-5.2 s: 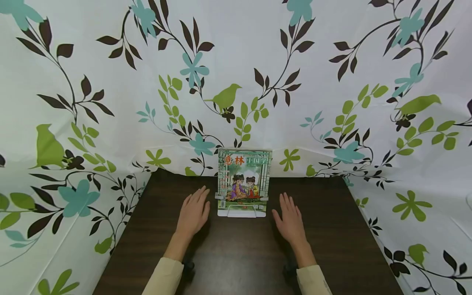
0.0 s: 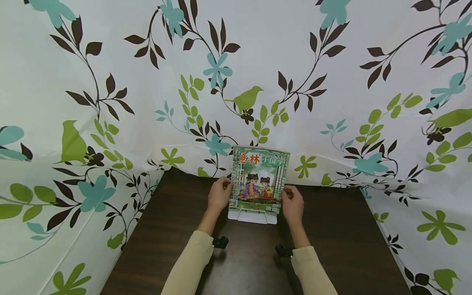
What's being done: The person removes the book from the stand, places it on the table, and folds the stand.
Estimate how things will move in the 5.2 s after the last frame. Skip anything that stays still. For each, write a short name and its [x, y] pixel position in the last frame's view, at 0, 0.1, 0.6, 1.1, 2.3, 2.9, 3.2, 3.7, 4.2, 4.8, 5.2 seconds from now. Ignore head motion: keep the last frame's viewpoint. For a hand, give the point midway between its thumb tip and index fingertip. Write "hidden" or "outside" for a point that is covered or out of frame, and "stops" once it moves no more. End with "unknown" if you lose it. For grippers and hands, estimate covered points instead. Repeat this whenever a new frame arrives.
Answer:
green illustrated book: [257, 179] [257, 180] [258, 177] [258, 174] [261, 171] [264, 166] [268, 164] [273, 162] [282, 161] [298, 164] [309, 168]
left hand: [231, 185] [229, 185] [231, 182] [230, 180] [232, 174] [233, 171] [235, 169] [238, 166] [249, 164] [262, 165] [273, 169]
right hand: [284, 190] [282, 190] [284, 188] [284, 186] [288, 182] [289, 180] [291, 179] [295, 177] [306, 179] [322, 182] [333, 188]

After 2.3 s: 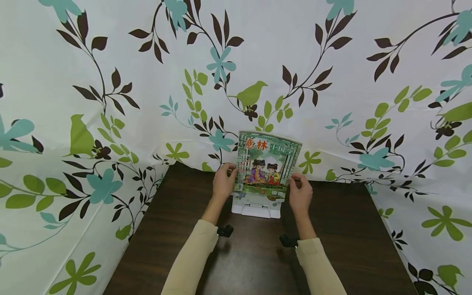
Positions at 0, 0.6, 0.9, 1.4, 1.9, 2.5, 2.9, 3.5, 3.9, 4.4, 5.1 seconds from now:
green illustrated book: [265, 166] [268, 161] [272, 160] [276, 157] [286, 156] [302, 159] [313, 163] [324, 170] [333, 176] [338, 183] [342, 199]
left hand: [236, 169] [237, 165] [238, 164] [242, 161] [252, 159] [266, 160] [276, 164] [289, 169] [298, 173] [305, 179] [312, 191]
right hand: [291, 177] [293, 175] [295, 174] [299, 172] [310, 174] [326, 177] [337, 183] [352, 191] [360, 198] [368, 206] [372, 221]

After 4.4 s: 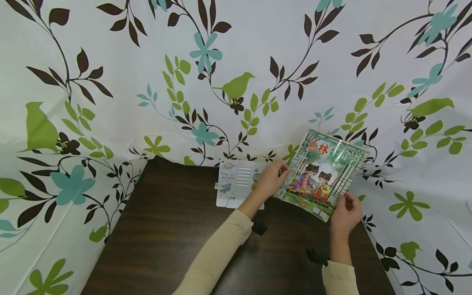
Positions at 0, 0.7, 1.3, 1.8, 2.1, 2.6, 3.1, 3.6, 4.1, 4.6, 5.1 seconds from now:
green illustrated book: [320, 175] [322, 190] [321, 196] [315, 201] [314, 207] [312, 209] [311, 210] [309, 213] stops
left hand: [289, 172] [295, 184] [294, 191] [289, 196] [289, 200] [289, 201] [291, 201] [289, 205] [285, 208] [286, 211] [286, 213]
right hand: [346, 196] [349, 209] [347, 215] [342, 219] [340, 222] [338, 223] [337, 223] [336, 225] [336, 226] [336, 229] [334, 230]

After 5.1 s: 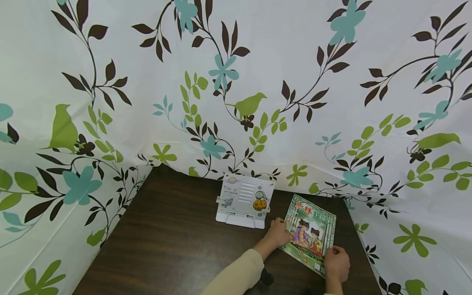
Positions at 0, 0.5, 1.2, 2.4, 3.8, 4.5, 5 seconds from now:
left hand: [287, 232] [285, 230] [284, 214] [236, 175] [230, 173] stops
right hand: [336, 254] [336, 255] [323, 234] [263, 230] [257, 232] stops

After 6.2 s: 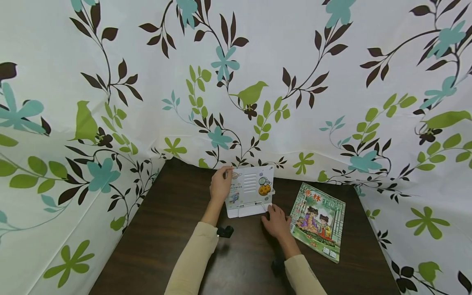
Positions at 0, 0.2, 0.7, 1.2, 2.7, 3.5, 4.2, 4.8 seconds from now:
white folding book stand: [249, 191] [249, 191] [247, 192] [247, 193] [245, 195] [250, 198] [253, 201] [253, 202]
left hand: [230, 169] [230, 170] [228, 173] [227, 176] [229, 185] [237, 195] [243, 201] [246, 203]
right hand: [265, 214] [265, 213] [265, 211] [267, 211] [266, 203] [267, 198] [266, 197] [264, 195]

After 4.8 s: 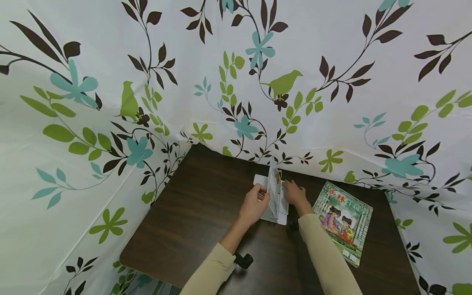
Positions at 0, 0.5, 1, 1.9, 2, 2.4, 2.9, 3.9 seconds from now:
right hand: [285, 190] [284, 188] [284, 172] [268, 174] [268, 174] [268, 174] [269, 175] [284, 177]

